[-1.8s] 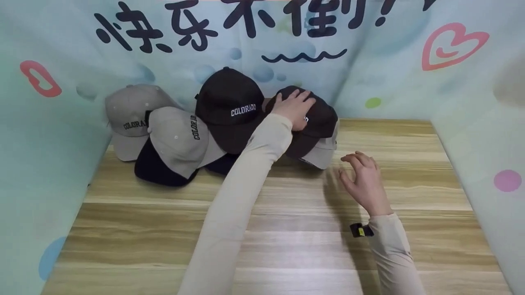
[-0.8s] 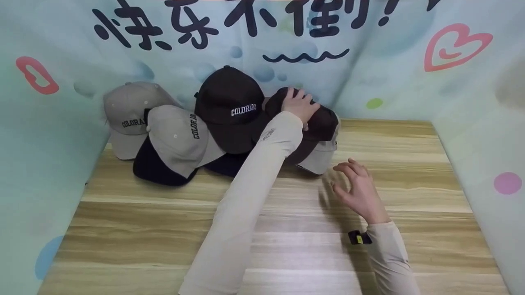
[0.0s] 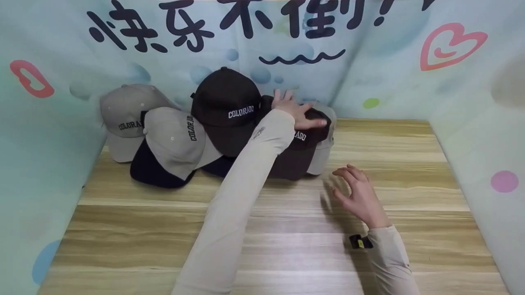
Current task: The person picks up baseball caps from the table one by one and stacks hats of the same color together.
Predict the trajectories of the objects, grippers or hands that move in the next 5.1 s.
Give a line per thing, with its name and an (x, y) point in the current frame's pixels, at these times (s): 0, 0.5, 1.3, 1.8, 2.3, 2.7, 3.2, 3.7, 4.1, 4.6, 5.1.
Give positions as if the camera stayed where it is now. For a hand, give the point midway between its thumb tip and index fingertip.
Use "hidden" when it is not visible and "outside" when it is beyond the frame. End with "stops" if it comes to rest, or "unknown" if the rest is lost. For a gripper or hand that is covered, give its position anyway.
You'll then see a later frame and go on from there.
dark brown COLORADO cap: (299, 141) (298, 145) (295, 156) (296, 147) (285, 160) (266, 186) (274, 209) (272, 215) stops
dark brown COLORADO cap: (227, 108) (227, 108) (227, 108) (227, 108) (227, 108) (227, 108) (227, 108) (227, 108) (227, 108) (233, 112) (241, 113)
left hand: (317, 107) (311, 110) (296, 111) (296, 104) (296, 121) (284, 149) (286, 162) (276, 161) (247, 128) (217, 80) (228, 76)

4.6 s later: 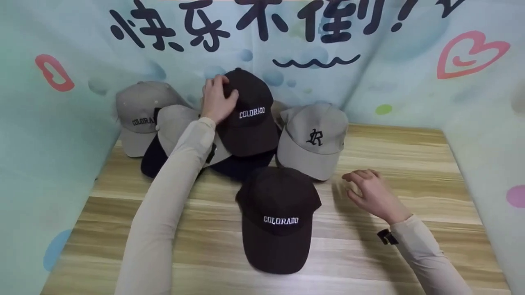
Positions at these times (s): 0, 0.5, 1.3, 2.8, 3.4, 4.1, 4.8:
dark brown COLORADO cap: (248, 111) (254, 113) (242, 109) (260, 140) (274, 205) (273, 209) (268, 210)
left hand: (231, 80) (241, 76) (241, 76) (302, 126) (303, 175) (282, 165) (259, 154)
right hand: (344, 178) (343, 183) (332, 173) (336, 173) (334, 176) (329, 182) (269, 208)

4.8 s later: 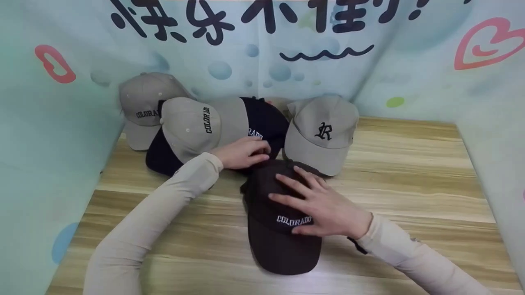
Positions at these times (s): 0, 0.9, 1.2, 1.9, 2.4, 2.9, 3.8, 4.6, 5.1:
dark brown COLORADO cap: (284, 216) (329, 217) (348, 218) (377, 210) (376, 206) (380, 203) stops
gray cap with letter R: (322, 134) (322, 134) (322, 134) (322, 134) (322, 134) (322, 134) (320, 136) (321, 145) (301, 189)
left hand: (268, 152) (247, 153) (245, 153) (242, 155) (236, 151) (222, 148) (214, 154) stops
right hand: (280, 208) (326, 210) (346, 209) (380, 197) (374, 172) (349, 127) (335, 91) (319, 103) (294, 142)

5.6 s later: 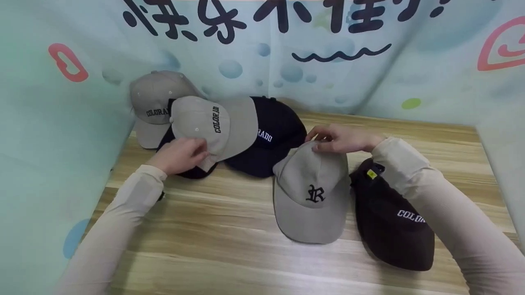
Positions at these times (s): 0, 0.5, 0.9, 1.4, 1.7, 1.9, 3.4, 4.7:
gray COLORADO cap: (212, 129) (212, 129) (214, 129) (214, 129) (216, 129) (214, 125) (295, 196) (308, 198)
left hand: (203, 150) (175, 128) (177, 118) (178, 115) (180, 114) (181, 102) (302, 170) (328, 147)
right hand: (308, 140) (324, 133) (341, 151) (345, 173) (348, 180) (351, 179) (365, 174) (312, 192)

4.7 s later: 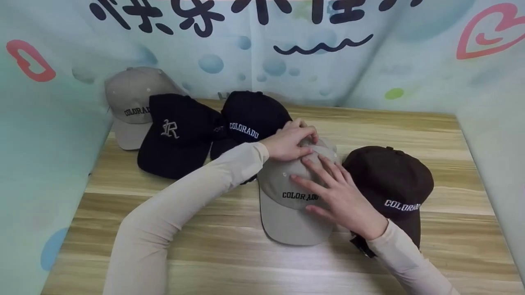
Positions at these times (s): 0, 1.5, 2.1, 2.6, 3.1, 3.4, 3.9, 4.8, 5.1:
gray COLORADO cap: (295, 193) (301, 189) (301, 189) (301, 189) (301, 189) (301, 189) (301, 189) (297, 184) (295, 182)
gray COLORADO cap: (132, 106) (136, 98) (133, 116) (124, 135) (109, 131) (90, 115) (89, 106) (182, 117) (208, 133)
left hand: (314, 141) (142, 84) (129, 96) (118, 102) (91, 96) (76, 74) (85, 52) (185, 78) (208, 96)
right hand: (300, 187) (341, 157) (361, 133) (353, 128) (343, 131) (329, 160) (325, 211) (312, 210) (309, 208)

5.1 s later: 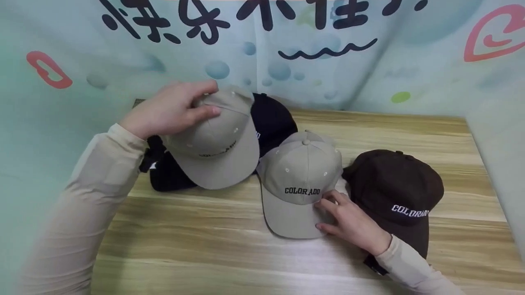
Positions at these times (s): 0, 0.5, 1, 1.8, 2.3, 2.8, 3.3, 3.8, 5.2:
gray COLORADO cap: (300, 186) (305, 182) (320, 138) (320, 138) (320, 138) (320, 138) (320, 138) (320, 138) hidden
gray COLORADO cap: (215, 141) (241, 168) (288, 195) (296, 198) (301, 198) (308, 198) stops
navy COLORADO cap: (272, 120) (272, 120) (272, 120) (272, 120) (272, 120) (272, 120) (272, 120) (260, 130) (228, 129)
left hand: (214, 103) (243, 133) (300, 163) (310, 151) (301, 178) (308, 179) (293, 136) (271, 108) (228, 108)
right hand: (315, 211) (314, 208) (340, 187) (326, 206) (326, 205) (328, 205) (334, 192) (322, 154) (293, 124)

